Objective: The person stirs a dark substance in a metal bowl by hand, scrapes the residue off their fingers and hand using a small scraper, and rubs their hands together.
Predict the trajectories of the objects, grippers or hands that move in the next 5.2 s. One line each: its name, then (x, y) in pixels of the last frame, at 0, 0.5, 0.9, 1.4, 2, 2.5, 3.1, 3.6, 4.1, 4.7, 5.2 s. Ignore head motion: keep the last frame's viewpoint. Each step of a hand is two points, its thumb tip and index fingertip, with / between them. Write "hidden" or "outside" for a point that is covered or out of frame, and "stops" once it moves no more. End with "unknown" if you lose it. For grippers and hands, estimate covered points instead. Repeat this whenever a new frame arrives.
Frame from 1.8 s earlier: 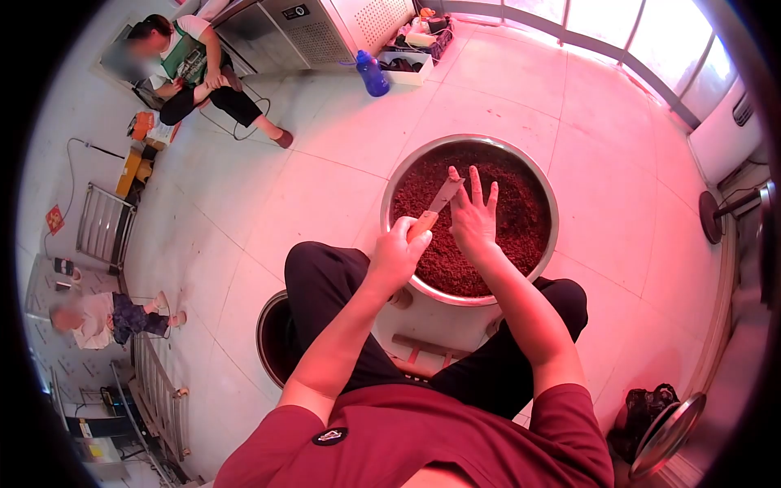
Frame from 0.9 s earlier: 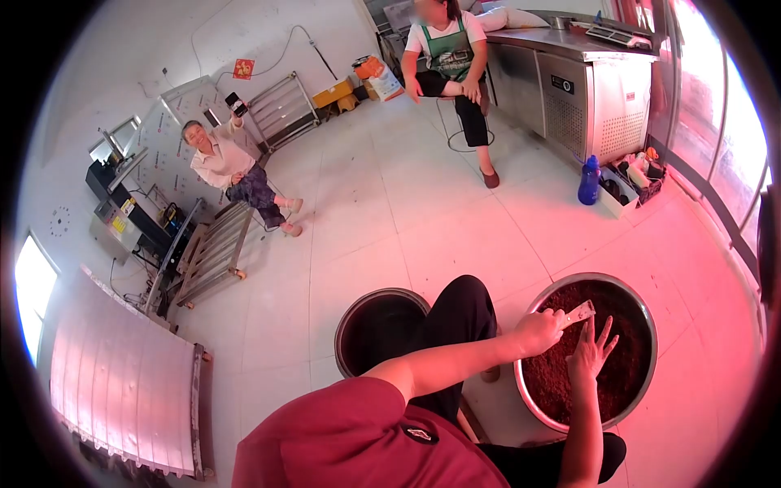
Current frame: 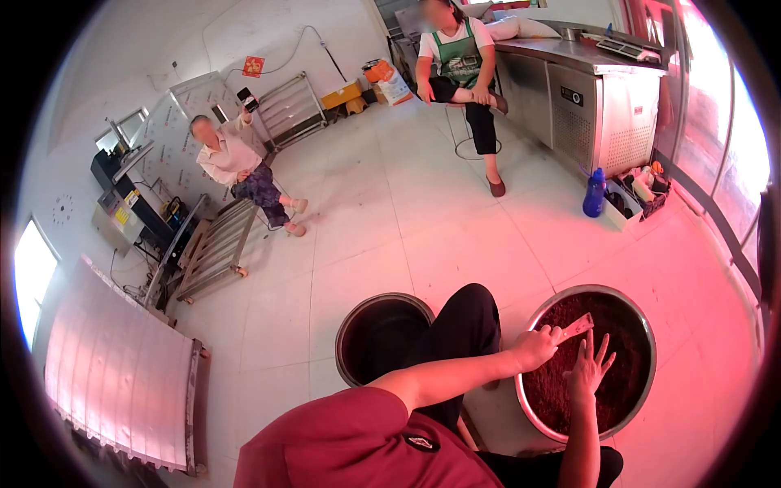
small wooden-handled metal scraper: (567, 332) (564, 338) (566, 351) (579, 358) (586, 351) (581, 356) (582, 358) (601, 367) (609, 360) (598, 334) (590, 347)
left hand: (554, 349)/(553, 335) (553, 354)/(549, 340) (553, 365)/(554, 350) (557, 372)/(563, 353) (568, 365)/(567, 362) (563, 356)/(571, 371) (567, 356)/(571, 372) (583, 381)/(582, 372) (595, 375)/(590, 367) (582, 351)/(584, 334) (567, 361)/(575, 343)
right hand: (569, 378)/(587, 342) (577, 382)/(599, 347) (577, 383)/(591, 338) (590, 385)/(617, 342) (594, 378)/(623, 341) (592, 367)/(614, 332) (594, 369)/(607, 334) (661, 367)/(641, 334) (649, 357)/(635, 332) (600, 366)/(604, 336) (611, 373)/(626, 339)

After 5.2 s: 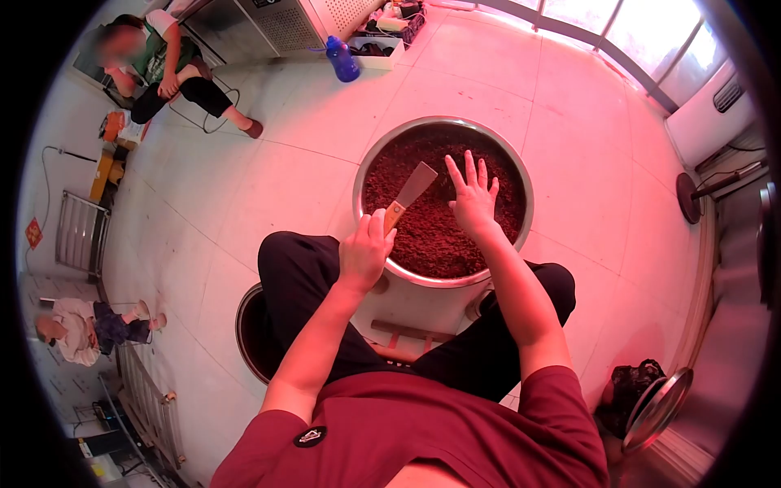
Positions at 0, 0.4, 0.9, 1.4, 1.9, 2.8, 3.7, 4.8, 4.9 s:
small wooden-handled metal scraper: (404, 200) (404, 203) (401, 204) (407, 185) (416, 205) (407, 201) (394, 216) (423, 213) (431, 218)
left hand: (394, 232)/(382, 211) (396, 230)/(388, 220) (386, 227)/(391, 226) (405, 207)/(394, 202) (409, 231)/(396, 219) (406, 212)/(396, 214) (395, 222)/(391, 232) (413, 229)/(403, 230) (419, 236)/(410, 233)
right hand: (461, 197)/(445, 158) (454, 201)/(450, 155) (478, 151)/(458, 147) (482, 157)/(441, 155) (439, 220)/(439, 175) (422, 221)/(411, 193) (406, 227)/(403, 205) (437, 226)/(443, 219) (434, 226)/(440, 215)

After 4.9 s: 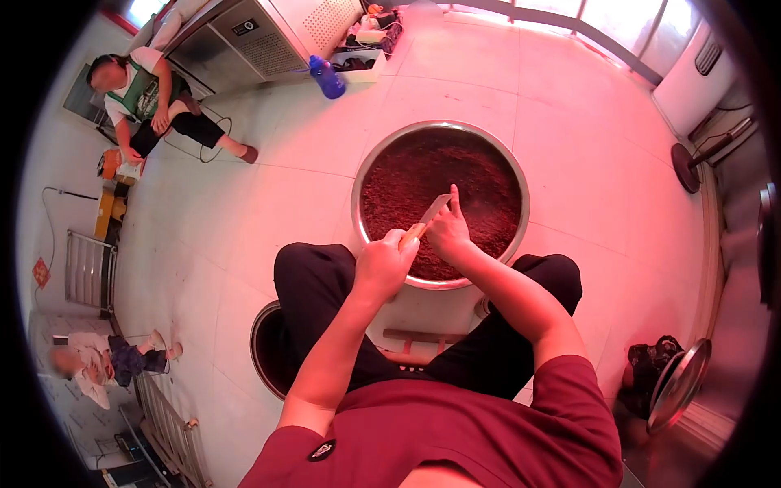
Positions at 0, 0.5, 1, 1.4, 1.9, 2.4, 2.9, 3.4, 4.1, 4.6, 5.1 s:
small wooden-handled metal scraper: (423, 221) (429, 213) (434, 230) (418, 226) (397, 224) (389, 210) (422, 214) (431, 203) (419, 186) (410, 205) (424, 219)
left hand: (413, 239)/(406, 237) (422, 231)/(410, 233) (430, 244)/(413, 245) (415, 240)/(400, 239) (392, 247)/(382, 228) (379, 232)/(385, 231) (414, 239)/(407, 232) (425, 224)/(420, 223) (412, 207)/(408, 207) (404, 234)/(393, 212) (417, 249)/(407, 231)
right hand: (431, 229)/(436, 217) (436, 248)/(435, 231) (441, 265)/(442, 250) (440, 260)/(441, 249) (444, 224)/(418, 196) (452, 172)/(432, 187) (489, 160)/(436, 164) (493, 161)/(441, 155) (483, 160)/(439, 160) (438, 186)/(443, 161) (510, 150)/(454, 146)

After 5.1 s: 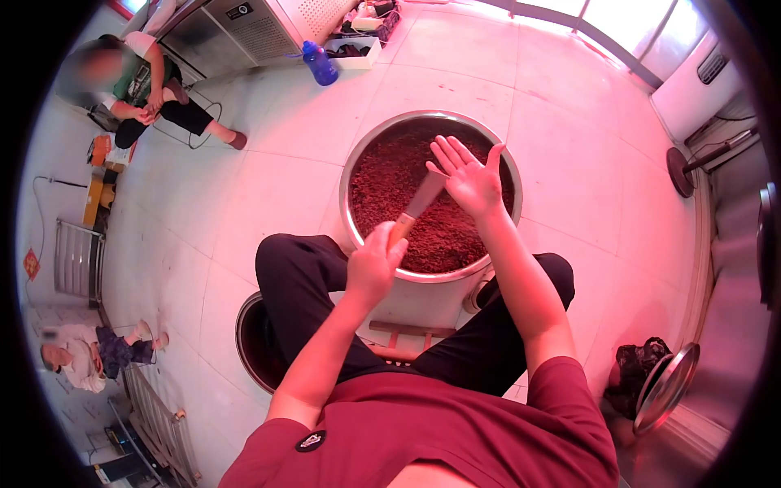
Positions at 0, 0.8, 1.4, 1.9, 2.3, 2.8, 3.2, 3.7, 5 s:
small wooden-handled metal scraper: (412, 212) (444, 212) (433, 189) (416, 178) (405, 173) (395, 202) (395, 205) (376, 198) (384, 177)
left hand: (404, 243)/(394, 224) (434, 240)/(424, 225) (428, 212)/(414, 207) (413, 193)/(405, 196) (402, 194)/(391, 192) (394, 221)/(380, 199) (395, 225)/(380, 204) (366, 222)/(364, 215) (373, 203)/(367, 179)
right hand: (506, 145)/(448, 138) (515, 144)/(457, 132) (507, 146)/(453, 134) (486, 144)/(441, 135) (458, 144)/(429, 154) (424, 157)/(427, 169) (426, 156)/(431, 174) (436, 160)/(431, 153) (417, 214)/(409, 188)

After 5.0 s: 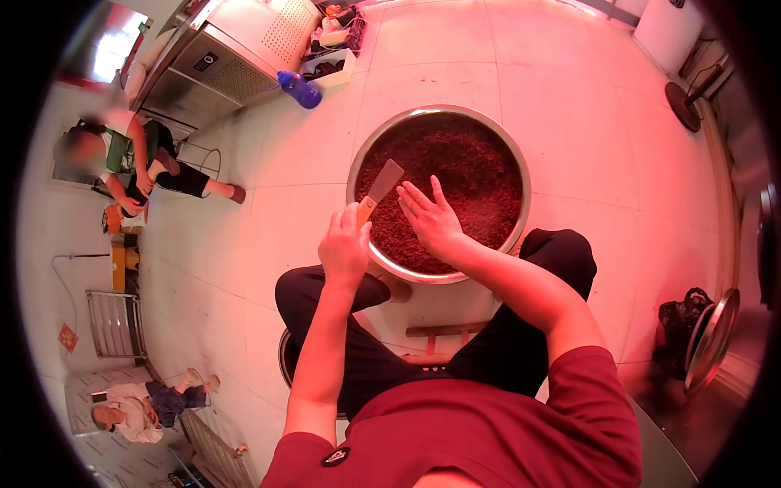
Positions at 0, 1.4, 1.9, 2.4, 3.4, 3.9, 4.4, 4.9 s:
small wooden-handled metal scraper: (372, 196) (413, 211) (377, 219) (357, 234) (420, 229) (425, 223) (417, 202) (413, 193)
left hand: (368, 224)/(356, 204) (398, 235)/(396, 212) (376, 232)/(368, 226) (359, 253)/(348, 239) (417, 256)/(412, 246) (420, 252)/(414, 241) (410, 231)/(411, 226) (410, 222)/(402, 214)
right hand: (418, 222)/(404, 198) (421, 234)/(410, 213) (386, 198)/(377, 171) (364, 239)/(346, 204) (478, 123)/(427, 123) (501, 125)/(445, 120) (503, 123)/(446, 121) (485, 132)/(427, 132)

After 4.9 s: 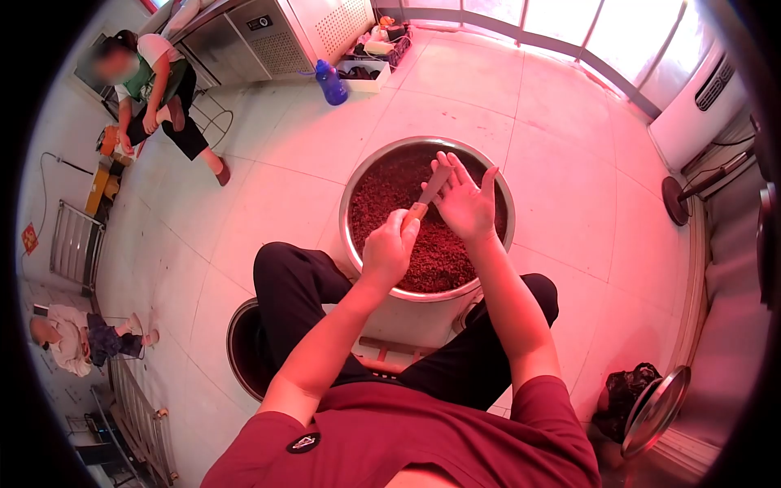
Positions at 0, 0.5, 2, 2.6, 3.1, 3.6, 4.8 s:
small wooden-handled metal scraper: (425, 199) (414, 194) (372, 215) (383, 218) (385, 202) (406, 202) (428, 202)
left hand: (416, 222)/(408, 215) (407, 214)/(399, 207) (375, 229)/(361, 225) (380, 243)/(366, 225) (388, 218)/(381, 217) (402, 222)/(394, 214) (418, 226)/(413, 218)
right hand: (498, 168)/(450, 154) (490, 166)/(447, 155) (394, 204)/(386, 171) (426, 172)/(427, 173) (451, 169)/(403, 171) (480, 167)/(427, 160) (476, 163)/(442, 155)

